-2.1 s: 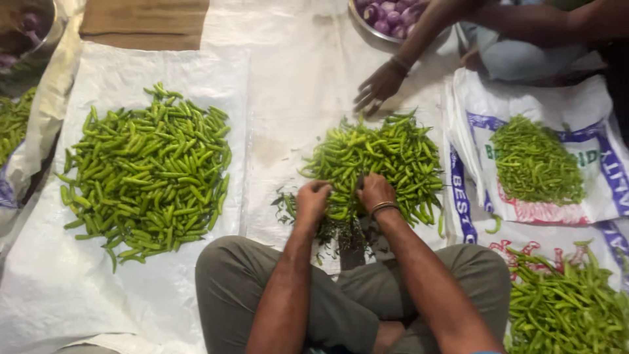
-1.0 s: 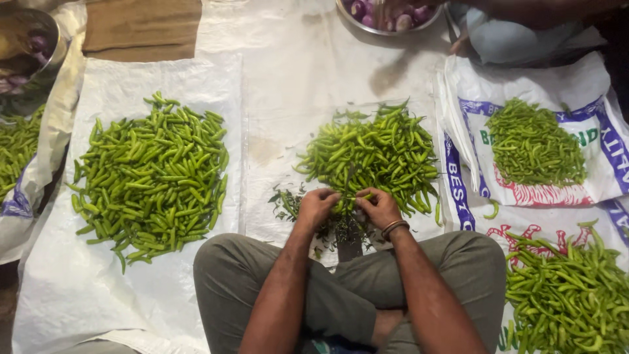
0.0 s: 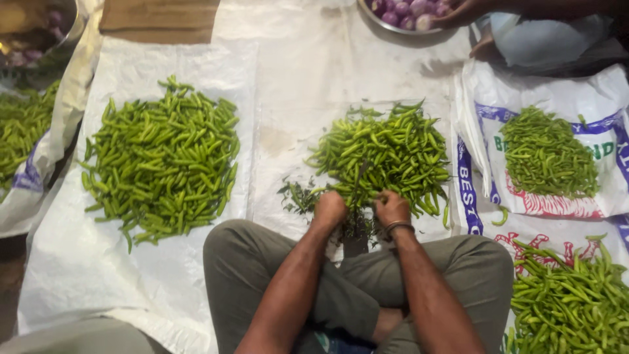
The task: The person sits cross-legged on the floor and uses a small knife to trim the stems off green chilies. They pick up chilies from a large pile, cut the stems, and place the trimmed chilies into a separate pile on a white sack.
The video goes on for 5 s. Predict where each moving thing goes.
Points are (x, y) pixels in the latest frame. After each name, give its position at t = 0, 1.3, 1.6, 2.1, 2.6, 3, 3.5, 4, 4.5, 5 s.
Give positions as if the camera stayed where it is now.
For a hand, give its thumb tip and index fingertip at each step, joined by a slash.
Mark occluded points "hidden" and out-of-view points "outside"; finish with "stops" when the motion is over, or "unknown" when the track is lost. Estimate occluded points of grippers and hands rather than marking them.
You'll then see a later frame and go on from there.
green chili: hidden hidden hidden (343, 195) (360, 196) hidden hidden hidden hidden hidden
green chili: hidden hidden hidden hidden hidden hidden hidden (362, 209) (371, 196) (369, 193)
left hand: (348, 203)/(342, 205) (335, 157)/(333, 156) (331, 154)/(330, 159) (334, 174)/(338, 171) (357, 193)/(358, 193) (328, 186)/(327, 195) (348, 199)/(343, 195) (354, 211)/(355, 206) (358, 194)/(356, 192) (352, 189)/(352, 190)
right hand: (375, 199)/(379, 194) (403, 179)/(386, 184) (389, 185)/(380, 191) (362, 196)/(351, 192) (367, 192)/(367, 191) (378, 188)/(383, 184) (408, 182)/(401, 185) (368, 202)/(366, 195) (375, 193)/(379, 189) (377, 190)/(380, 188)

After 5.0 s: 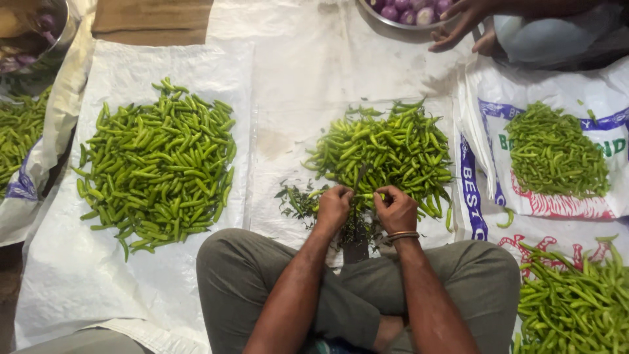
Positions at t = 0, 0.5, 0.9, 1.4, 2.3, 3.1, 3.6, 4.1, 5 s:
green chili: (368, 196) (365, 198) (358, 200) (235, 169) hidden hidden hidden hidden hidden
green chili: hidden hidden hidden hidden hidden (371, 198) (377, 201) (360, 205) hidden
left hand: (350, 191)/(350, 192) (360, 217)/(355, 199) (349, 202)/(342, 202) (270, 173)/(260, 174) (333, 188)/(338, 193) (354, 192)/(353, 194) (348, 210)/(345, 208) (353, 205)/(352, 202) (337, 183)/(337, 182)
right hand: (375, 193)/(379, 191) (372, 205)/(371, 199) (365, 205)/(365, 200) (454, 180)/(437, 181) (369, 204)/(366, 199) (386, 197)/(386, 192) (387, 197)/(387, 194) (364, 202)/(365, 201) (374, 199)/(369, 194)

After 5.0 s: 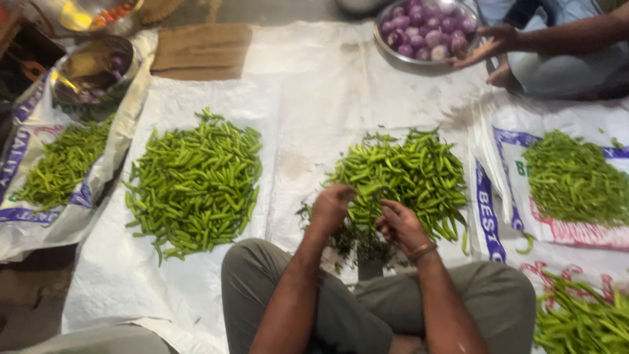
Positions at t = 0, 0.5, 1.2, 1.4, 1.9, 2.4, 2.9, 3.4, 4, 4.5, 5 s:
green chili: hidden (387, 208) (369, 208) (363, 212) (373, 212) hidden hidden hidden hidden hidden hidden
green chili: hidden hidden hidden hidden hidden hidden (381, 208) (384, 210) (367, 220) (371, 216) hidden
left hand: (351, 194)/(351, 194) (361, 210)/(363, 208) (367, 216)/(368, 208) (368, 216)/(369, 207) (371, 212)/(371, 212) (344, 178)/(338, 174) (363, 211)/(364, 218) (365, 209)/(362, 204) (370, 229)/(371, 217) (365, 215)/(367, 211) (270, 173)/(274, 167)
right hand: (386, 211)/(381, 207) (380, 211)/(378, 208) (387, 210)/(384, 202) (380, 214)/(377, 212) (377, 212)/(376, 215) (444, 201)/(430, 198) (409, 206)/(401, 198) (389, 208)/(391, 212) (383, 217)/(381, 214) (378, 213)/(376, 211) (431, 177)/(432, 177)

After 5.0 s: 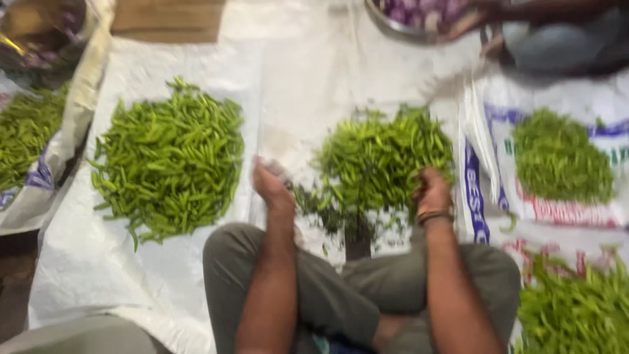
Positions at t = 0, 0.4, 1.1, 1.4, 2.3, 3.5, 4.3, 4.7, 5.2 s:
green chili: hidden hidden (382, 204) (376, 207) (368, 203) hidden hidden hidden hidden
green chili: hidden hidden hidden hidden hidden hidden (402, 207) (386, 199) (392, 195)
left hand: (262, 160)/(266, 154) (336, 171)/(339, 173) (354, 202)/(352, 199) (361, 200)/(359, 200) (358, 204)/(358, 201) (248, 181)/(267, 162) (340, 177)/(340, 176) (356, 195)/(355, 193) (352, 203)/(350, 206)
right hand: (427, 167)/(428, 167) (376, 147)/(377, 146) (379, 204)/(380, 203) (378, 203)/(381, 202) (381, 207)/(382, 196) (388, 199)/(388, 197) (386, 203)/(383, 197) (373, 204)/(376, 198) (375, 201)/(377, 197)

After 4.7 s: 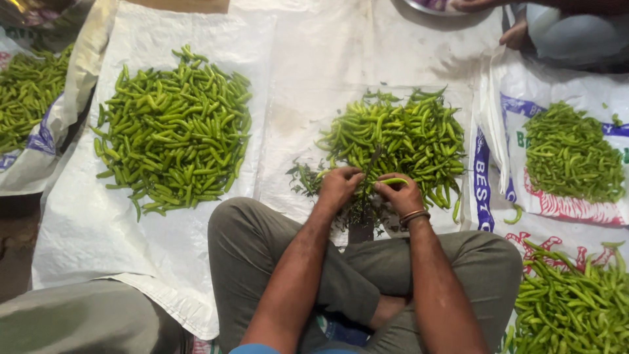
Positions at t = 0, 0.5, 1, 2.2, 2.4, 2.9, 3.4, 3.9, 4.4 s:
green chili: (390, 181) (396, 177) (362, 184) hidden hidden hidden hidden hidden hidden
green chili: hidden hidden hidden hidden (418, 171) (388, 180) (393, 185) (362, 183) (301, 141)
left hand: (360, 177)/(358, 174) (355, 184)/(353, 188) (368, 190)/(370, 179) (331, 162)/(333, 160) (328, 163)/(329, 161) (362, 180)/(361, 177) (348, 188)/(344, 189) (363, 185)/(363, 178) (315, 147)/(314, 143)
right hand: (377, 186)/(379, 181) (378, 183)/(380, 179) (377, 185)/(376, 184) (393, 175)/(398, 172) (414, 175)/(411, 171) (388, 179)/(387, 178) (388, 182)/(388, 182) (382, 183)/(381, 181) (443, 167)/(443, 164)

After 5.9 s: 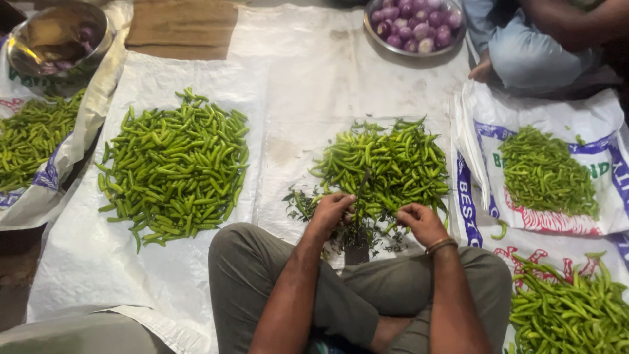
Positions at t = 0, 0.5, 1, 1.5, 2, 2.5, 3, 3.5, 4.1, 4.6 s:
left hand: (352, 197)/(353, 202) (354, 201)/(355, 200) (366, 211)/(364, 195) (354, 199)/(354, 197) (336, 184)/(335, 182) (341, 187)/(341, 185) (360, 199)/(360, 197) (368, 214)/(369, 205) (299, 169)/(308, 174) (340, 180)/(339, 178)
right hand: (399, 214)/(398, 214) (393, 210)/(395, 210) (390, 210)/(388, 208) (382, 205)/(383, 201) (374, 188)/(379, 188) (413, 215)/(415, 212) (388, 208)/(388, 206) (380, 213)/(380, 204) (448, 185)/(445, 188) (387, 208)/(383, 203)

